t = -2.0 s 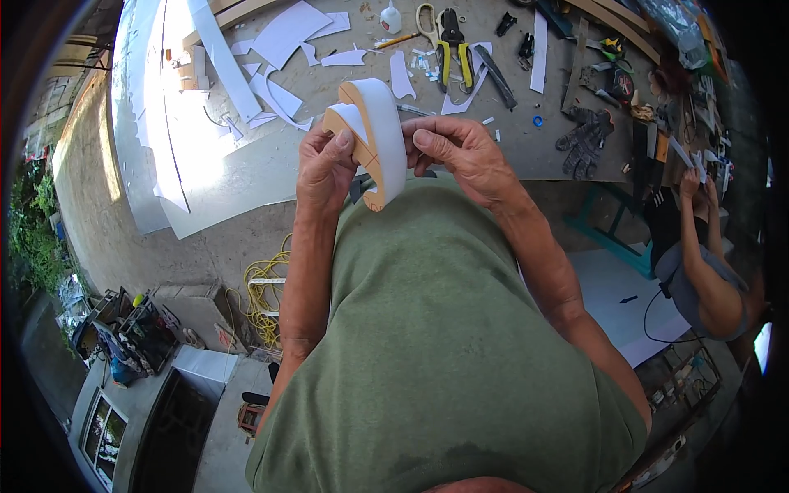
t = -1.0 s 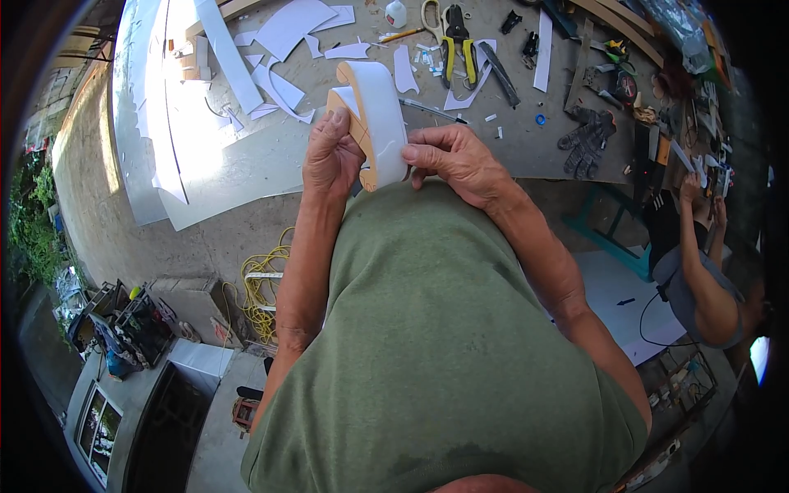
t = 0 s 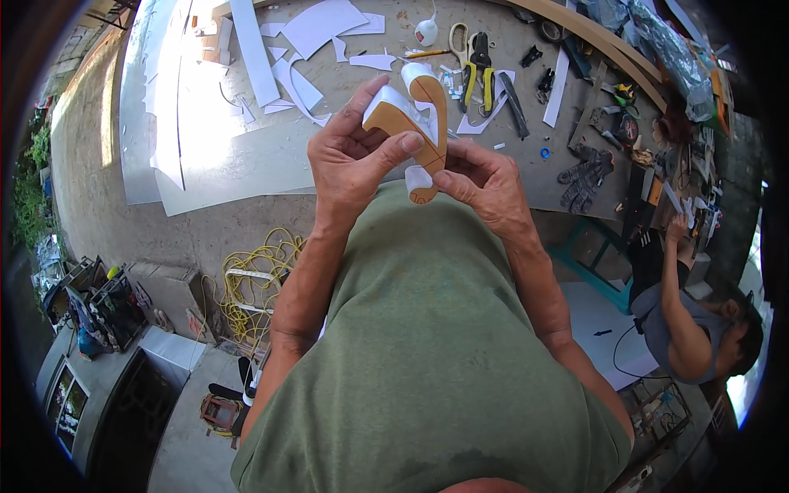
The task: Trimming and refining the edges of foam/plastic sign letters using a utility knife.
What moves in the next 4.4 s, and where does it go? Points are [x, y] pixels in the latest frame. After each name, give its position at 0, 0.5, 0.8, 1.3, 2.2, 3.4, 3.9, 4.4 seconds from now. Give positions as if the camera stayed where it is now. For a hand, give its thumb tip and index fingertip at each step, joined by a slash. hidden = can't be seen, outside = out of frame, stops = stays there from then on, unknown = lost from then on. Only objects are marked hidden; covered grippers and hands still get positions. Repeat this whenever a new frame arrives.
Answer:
tan and white sign letter y: [412, 128] [417, 129] [457, 110] [469, 92] [456, 108] [447, 118] [526, 15] outside
left hand: [413, 139]/[385, 82] [422, 129]/[396, 81] [421, 105]/[418, 80] [421, 125]/[437, 126] [419, 132]/[421, 116] [435, 116]/[418, 83] [293, 116]/[278, 106] [287, 126]/[273, 114]
right hand: [436, 179]/[431, 152] [442, 159]/[436, 135] [482, 128]/[462, 115] [501, 105]/[474, 101] [477, 131]/[461, 114] [461, 146]/[450, 128] [535, 31]/[523, 34] outside

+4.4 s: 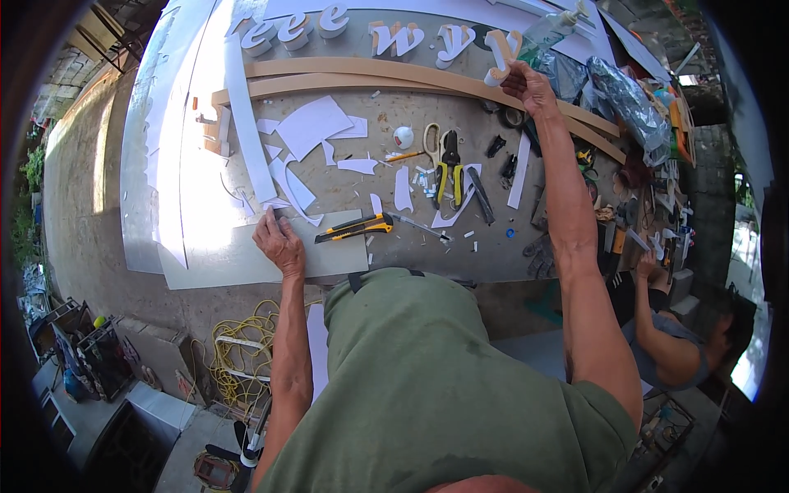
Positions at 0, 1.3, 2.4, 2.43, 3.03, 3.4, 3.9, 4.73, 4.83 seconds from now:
tan and white sign letter y: [503, 55] [493, 61] [487, 46] [489, 47] [492, 57] stops
right hand: [512, 60]/[508, 69] [499, 65]/[501, 69] [480, 62]/[488, 61] [475, 63]/[482, 63] [454, 52]/[454, 57] [448, 54]/[454, 61] [464, 49]/[469, 50] [433, 58]/[449, 48] [435, 56]/[452, 47]

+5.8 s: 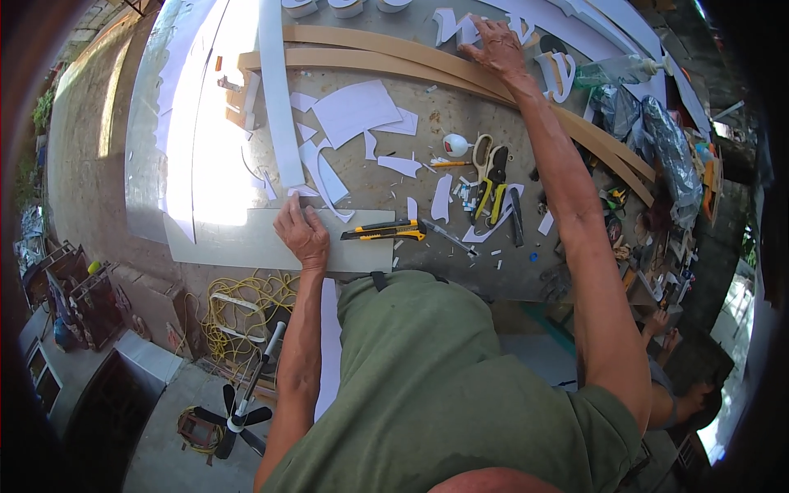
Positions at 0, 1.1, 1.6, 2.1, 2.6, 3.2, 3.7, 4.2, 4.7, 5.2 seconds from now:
large white sheet offcut: [354, 111] [354, 111] [354, 111] [354, 111] [354, 111] [365, 105] [287, 163] [279, 178] [346, 159] [346, 159]
small rectangular white offcut: [401, 122] [401, 122] [401, 122] [401, 122] [401, 122] [401, 122] [401, 122] [387, 114] [367, 162] [324, 231]
yellow and black utility knife: [385, 230] [385, 230] [385, 230] [385, 230] [385, 230] [377, 225] [409, 200] [415, 225] stops
left hand: [310, 207]/[296, 192] [319, 200]/[305, 185] [249, 185]/[246, 171] [243, 183]/[248, 174] [279, 156]/[276, 133] [343, 130]/[353, 71] [260, 161]/[290, 121] [258, 170]/[277, 140] [270, 219]/[272, 199] [294, 204]/[270, 171]
right hand: [464, 46]/[475, 16] [320, 318]/[308, 303] [273, 367]/[256, 362] [403, 260]/[409, 249] [399, 253]/[409, 244] [411, 227]/[416, 207] [423, 208]/[439, 189] [411, 130]/[415, 104] [369, 193]/[389, 165] [345, 253]/[346, 226]

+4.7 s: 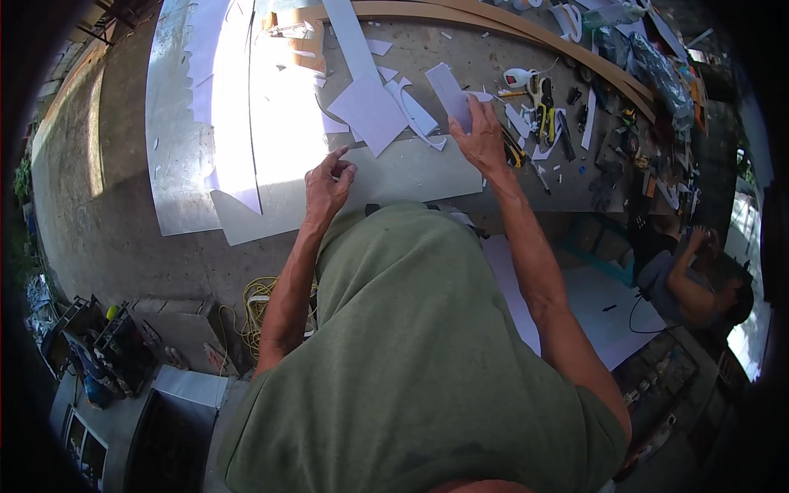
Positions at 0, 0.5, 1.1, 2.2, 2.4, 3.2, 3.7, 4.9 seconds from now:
small rectangular white offcut: [450, 95] [413, 171] [430, 155] [430, 153] [429, 153] [433, 154] [429, 164] [407, 174]
yellow and black utility knife: [510, 147] [510, 147] [510, 147] [510, 147] [510, 147] [510, 147] [507, 149] [494, 161]
angular tan and white sign letter: [306, 47] [306, 47] [306, 47] [448, 49] [483, 53] [512, 84] stops
left hand: [351, 168]/[347, 148] [374, 148]/[341, 121] [360, 88]/[336, 73] [414, 64]/[424, 37] [446, 45]/[466, 27] [430, 176]/[404, 127] [429, 182]/[414, 143] [399, 123]/[378, 106]
right hand: [453, 124]/[467, 97] [430, 190]/[431, 161] [439, 174]/[447, 147] [437, 175]/[445, 148] [435, 175]/[444, 149] [495, 148]/[506, 130] [492, 158]/[500, 142] [475, 161]/[485, 156]

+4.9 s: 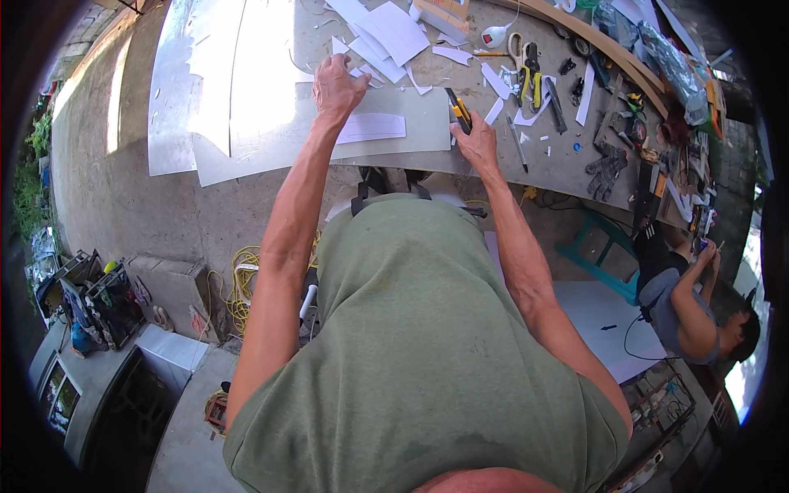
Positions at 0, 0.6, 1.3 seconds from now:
short white plastic strip: [378, 60] [385, 60] [322, 97]
left hand: [368, 79]/[349, 64] [382, 68]/[351, 43] [287, 77]/[296, 83]

